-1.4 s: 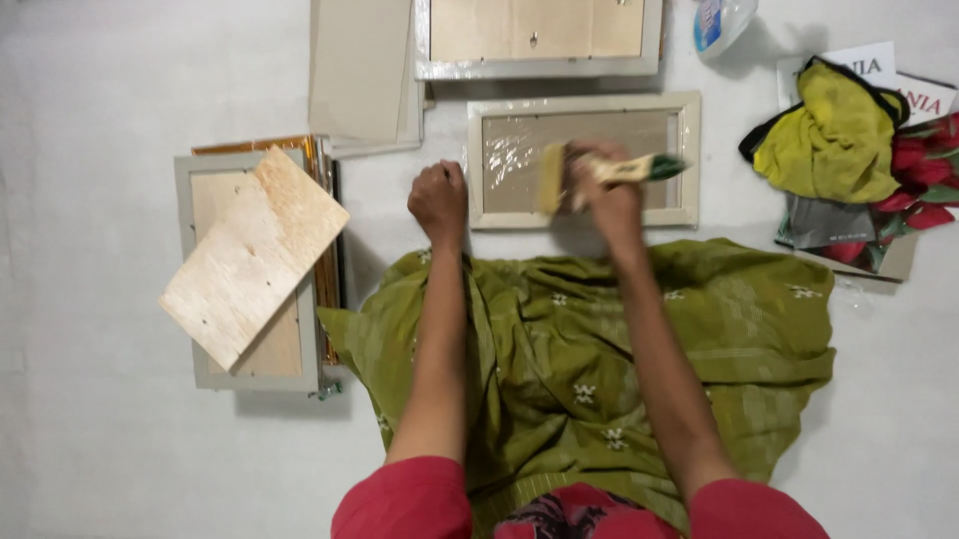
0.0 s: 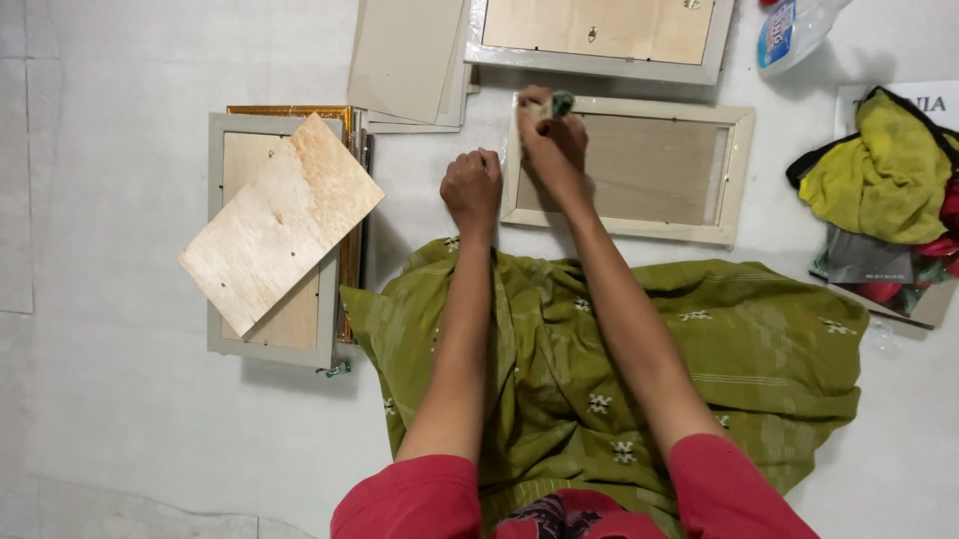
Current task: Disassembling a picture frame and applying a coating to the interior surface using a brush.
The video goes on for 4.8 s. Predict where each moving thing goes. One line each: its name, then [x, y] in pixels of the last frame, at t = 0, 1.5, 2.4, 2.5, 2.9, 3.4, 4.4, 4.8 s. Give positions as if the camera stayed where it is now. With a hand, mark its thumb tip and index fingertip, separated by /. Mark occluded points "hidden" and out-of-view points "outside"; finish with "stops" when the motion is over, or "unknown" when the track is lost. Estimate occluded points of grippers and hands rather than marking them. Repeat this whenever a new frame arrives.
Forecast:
paintbrush with green-tipped handle: [548, 109] [595, 153] [589, 160] [595, 161] [767, 165] [731, 190] [577, 178] [663, 233]
right hand: [525, 108]/[518, 95] [576, 147]/[574, 126] [570, 154]/[570, 134] [573, 154]/[575, 133] [739, 157]/[746, 128] [708, 185]/[705, 168] [556, 170]/[559, 149] [647, 231]/[650, 215]

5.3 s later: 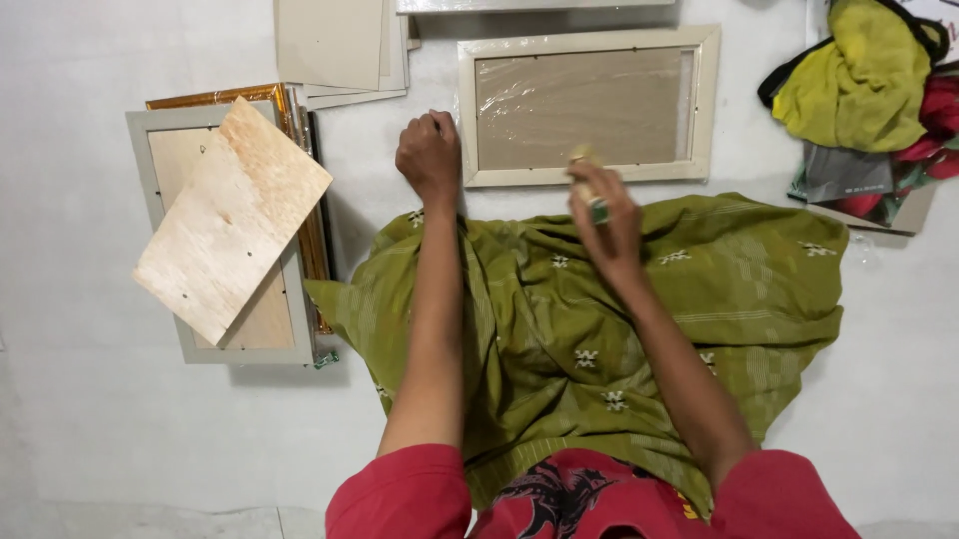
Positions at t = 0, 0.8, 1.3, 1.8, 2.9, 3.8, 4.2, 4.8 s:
paintbrush with green-tipped handle: [590, 189] [771, 149] [780, 25] [677, 61] [611, 23] [495, 50] [479, 46] [509, 164]
right hand: [576, 195]/[569, 175] [742, 143]/[766, 106] [758, 29]/outside [673, 63]/[675, 41] [600, 26]/outside [482, 60]/[483, 19] [450, 61]/[454, 21] [482, 179]/[479, 146]

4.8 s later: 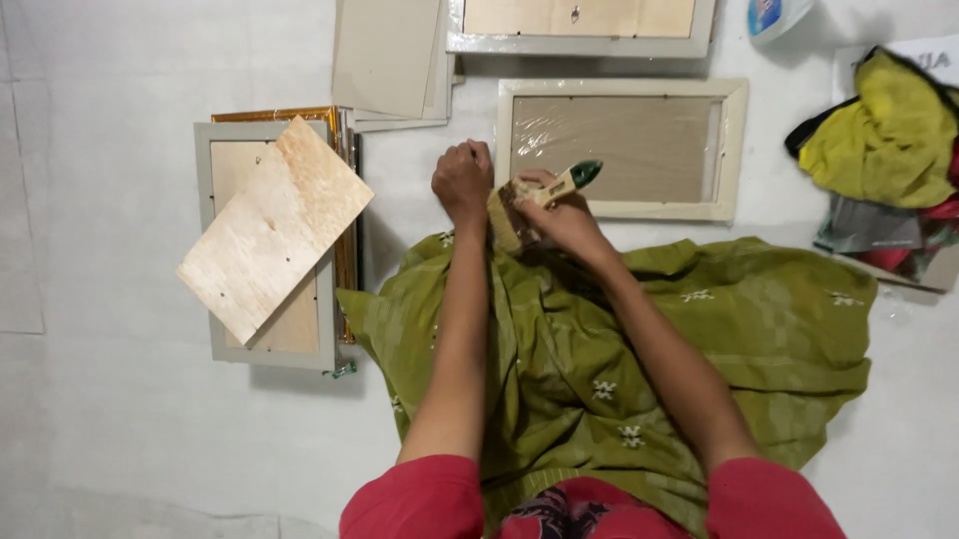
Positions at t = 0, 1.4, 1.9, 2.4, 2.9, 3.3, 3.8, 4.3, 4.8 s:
paintbrush with green-tipped handle: [539, 199] [594, 176] [529, 189] [647, 160] [599, 150] [552, 186] [537, 206] [579, 192] [537, 195]
left hand: [469, 146]/[473, 163] [497, 142]/[475, 173] [501, 145]/[476, 175] [505, 148]/[475, 174] stops
right hand: [513, 211]/[512, 180] [570, 168]/[585, 139] [518, 188]/[523, 160] [617, 150]/[637, 128] [576, 154]/[592, 126] [522, 186]/[533, 158] [514, 203]/[529, 178] [549, 187]/[568, 162] [507, 193]/[516, 165]

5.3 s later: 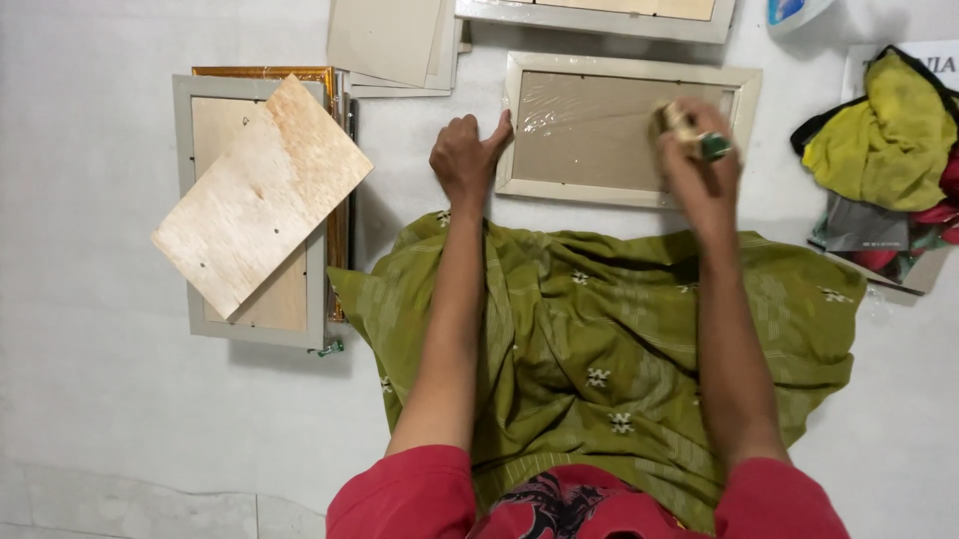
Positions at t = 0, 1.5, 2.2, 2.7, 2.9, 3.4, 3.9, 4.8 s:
paintbrush with green-tipped handle: [685, 135] [706, 144] [611, 126] [689, 123] [600, 124] [771, 144] [564, 176] [749, 116]
left hand: [506, 113]/[478, 148] [501, 110]/[476, 145] [513, 108]/[476, 135] [500, 103]/[474, 136] [480, 101]/[475, 134] [472, 102]/[473, 129] [471, 102]/[472, 126] [453, 110]/[418, 83]
right hand: [674, 141]/[677, 102] [681, 134]/[693, 93] [582, 116]/[595, 83] [700, 109]/[699, 96] [581, 121]/[594, 89] [748, 133]/[780, 101] [530, 185]/[533, 149] [722, 128]/[743, 80]

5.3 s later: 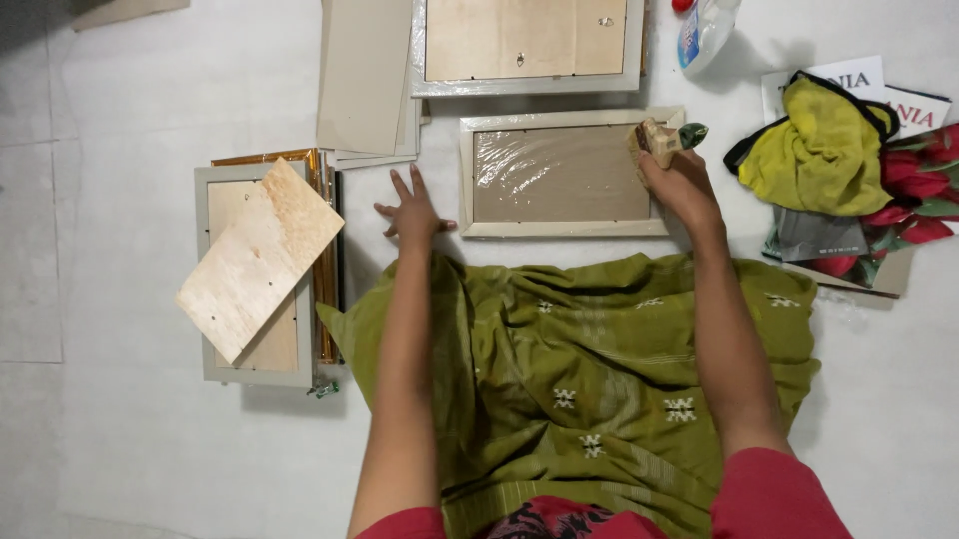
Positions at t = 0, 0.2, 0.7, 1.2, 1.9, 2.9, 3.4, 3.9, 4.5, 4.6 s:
paintbrush with green-tipped handle: [662, 141] [668, 142] [593, 169] [589, 178] [610, 167] [628, 184] [665, 165] [631, 165] [605, 176] [665, 157]
right hand: [640, 160]/[658, 144] [636, 156]/[656, 156] [574, 183]/[580, 165] [585, 191]/[588, 166] [579, 184]/[596, 195] [595, 200]/[611, 206] [656, 165]/[657, 162] [602, 172]/[610, 168] [581, 191]/[597, 187] [638, 171]/[665, 154]

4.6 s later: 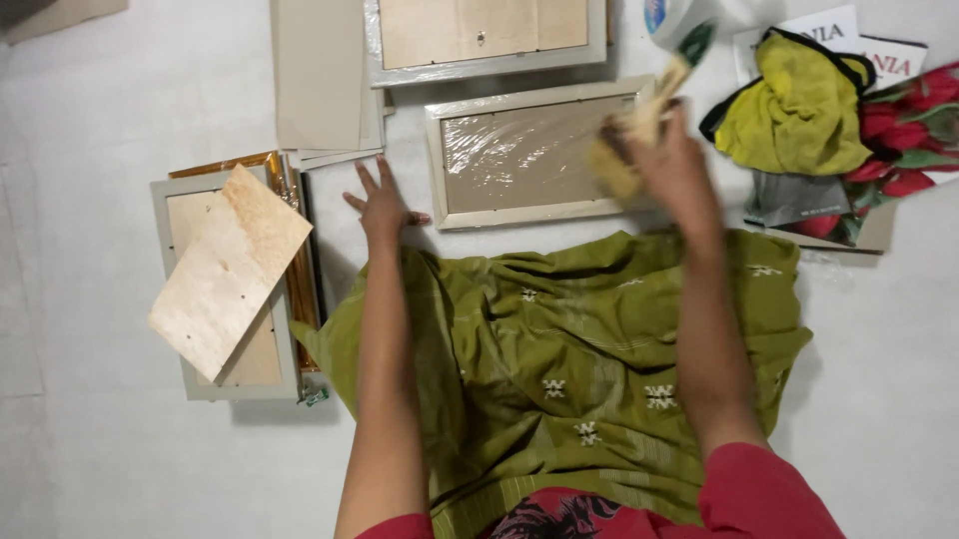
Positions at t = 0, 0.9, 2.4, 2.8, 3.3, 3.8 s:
paintbrush with green-tipped handle: [644, 123] [727, 150] stops
clear plastic sheet: [539, 154] [536, 153] [754, 125] stops
brown cardboard sheet: [535, 154] [535, 154] [535, 154] [534, 155] [531, 153] [553, 145]
right hand: [617, 141]/[645, 119] [522, 212]/[518, 187] [585, 166]/[609, 137] [601, 143]/[617, 124] [601, 148]/[617, 130] [633, 139]/[639, 116]

